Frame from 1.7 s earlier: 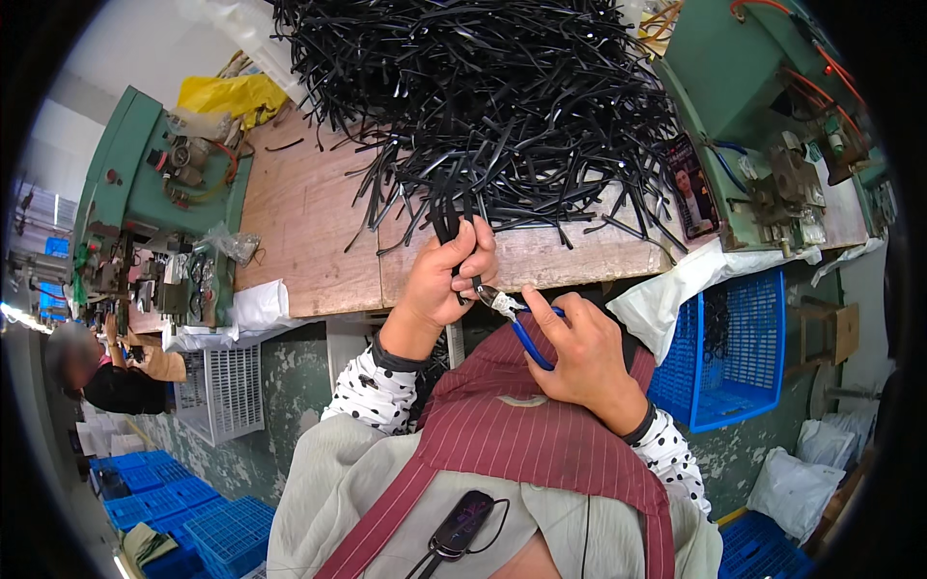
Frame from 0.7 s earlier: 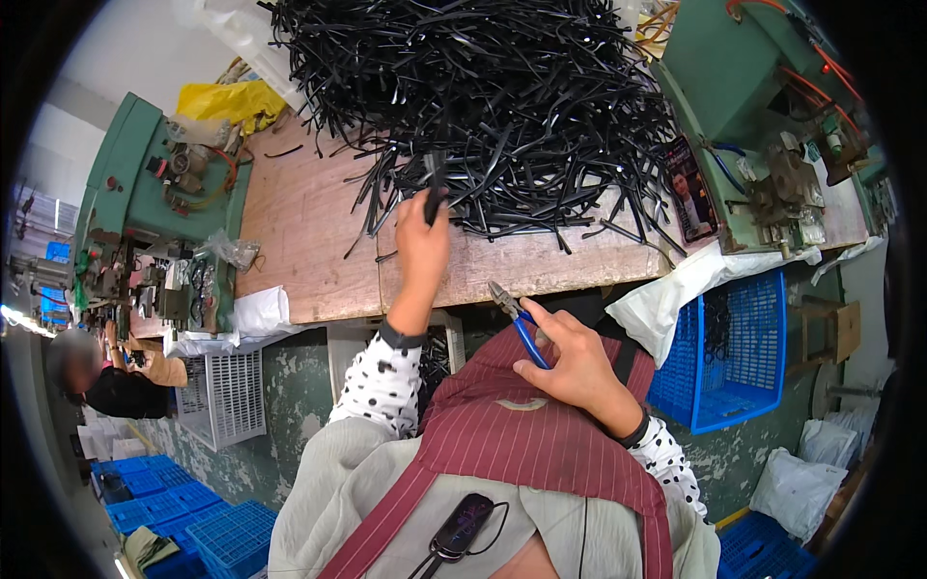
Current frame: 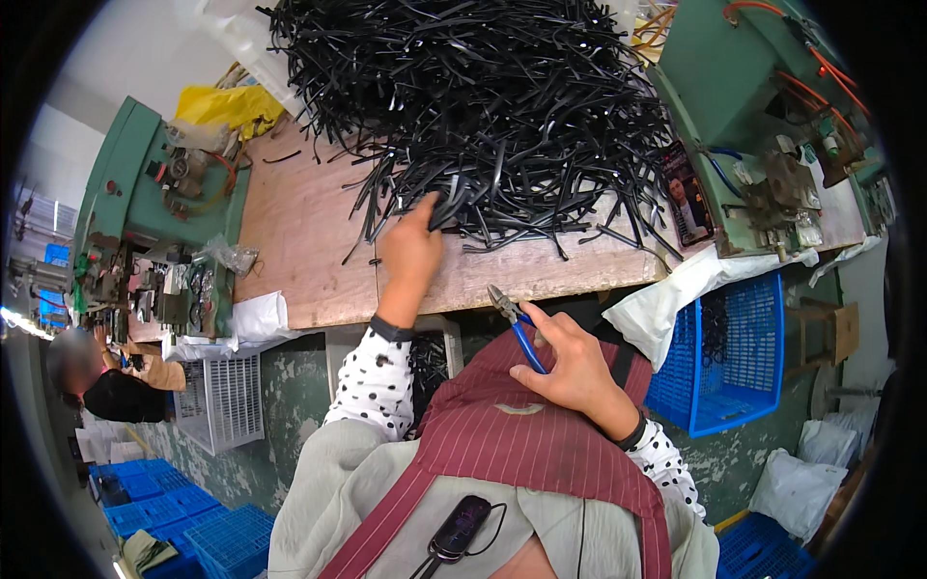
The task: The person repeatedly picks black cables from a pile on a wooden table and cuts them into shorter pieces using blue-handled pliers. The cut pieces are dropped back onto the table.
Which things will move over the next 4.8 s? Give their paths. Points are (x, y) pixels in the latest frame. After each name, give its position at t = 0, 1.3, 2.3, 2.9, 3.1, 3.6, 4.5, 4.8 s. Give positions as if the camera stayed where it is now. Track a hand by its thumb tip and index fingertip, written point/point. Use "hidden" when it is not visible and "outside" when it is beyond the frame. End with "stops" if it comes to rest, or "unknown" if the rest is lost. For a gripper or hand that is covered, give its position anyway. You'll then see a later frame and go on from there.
blue-handled pliers: (516, 320) (513, 322) (524, 317) (535, 313) (536, 305) (518, 319) (520, 324) (525, 317)
bundle of black cables: (446, 206) (399, 268) (428, 248) (494, 181) (444, 184) (458, 239) (410, 263) (413, 248)
left hand: (429, 228)/(430, 198) (422, 268)/(446, 256) (447, 234)/(463, 229) (473, 184)/(489, 169) (465, 189)/(469, 200) (458, 214)/(481, 241) (428, 267)/(452, 268) (422, 229)/(442, 239)
right hand: (516, 372)/(524, 300) (522, 371)/(522, 303) (527, 367)/(529, 300) (532, 366)/(544, 298) (533, 357)/(548, 289) (538, 359)/(535, 296) (525, 374)/(526, 307) (525, 369)/(531, 303)

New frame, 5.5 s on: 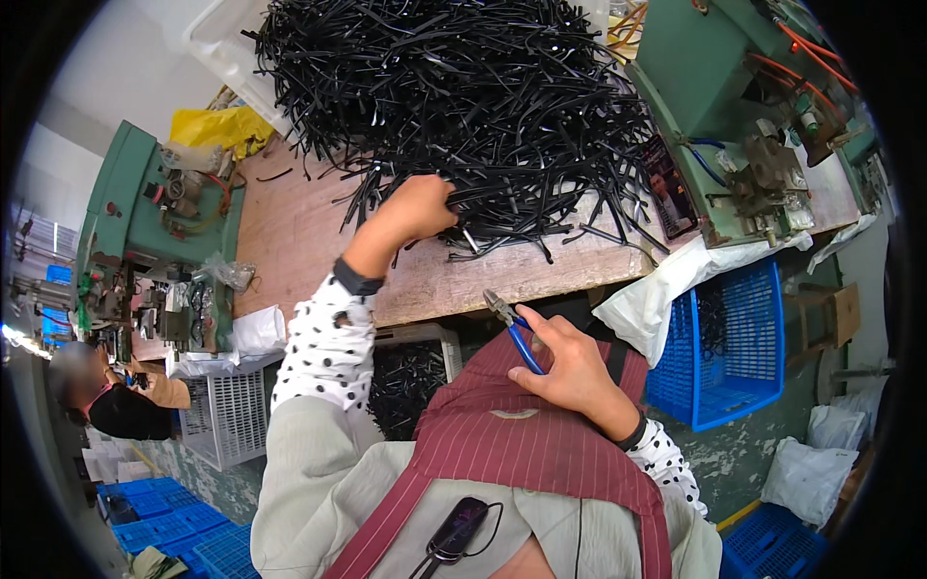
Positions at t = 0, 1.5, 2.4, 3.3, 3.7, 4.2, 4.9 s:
blue-handled pliers: (513, 323) (496, 330) (500, 331) (480, 338) (477, 345) (487, 338) (500, 330)
bundle of black cables: (456, 207) (387, 305) (418, 201) (399, 258) (404, 259) (378, 322) (408, 251)
left hand: (450, 216)/(447, 208) (419, 304)/(433, 294) (437, 198)/(438, 217) (415, 251)/(433, 258) (416, 256)/(429, 268) (420, 309)/(414, 298) (431, 237)/(433, 234)
right hand: (513, 375)/(518, 308) (505, 384)/(500, 313) (507, 385)/(506, 315) (506, 379)/(492, 315) (507, 382)/(489, 318) (501, 392)/(493, 318) (507, 384)/(504, 316)

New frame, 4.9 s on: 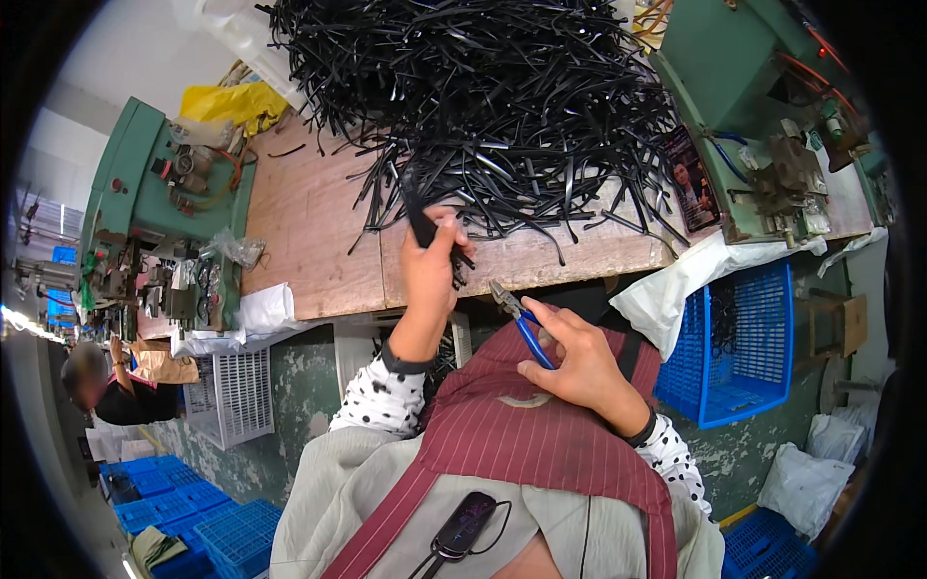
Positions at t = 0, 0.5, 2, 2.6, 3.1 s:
blue-handled pliers: (519, 314) (523, 317) (512, 318) (529, 307) (498, 259)
bundle of black cables: (426, 229) (443, 181) (422, 299) (405, 228) (373, 266)
left hand: (450, 215)/(452, 212) (458, 190)/(450, 184) (465, 291)/(463, 283) (425, 214)/(429, 218) (390, 260)/(389, 260)
right hand: (524, 370)/(524, 299) (526, 371)/(530, 298) (520, 373)/(516, 300) (531, 355)/(539, 291) (503, 294)/(511, 258)

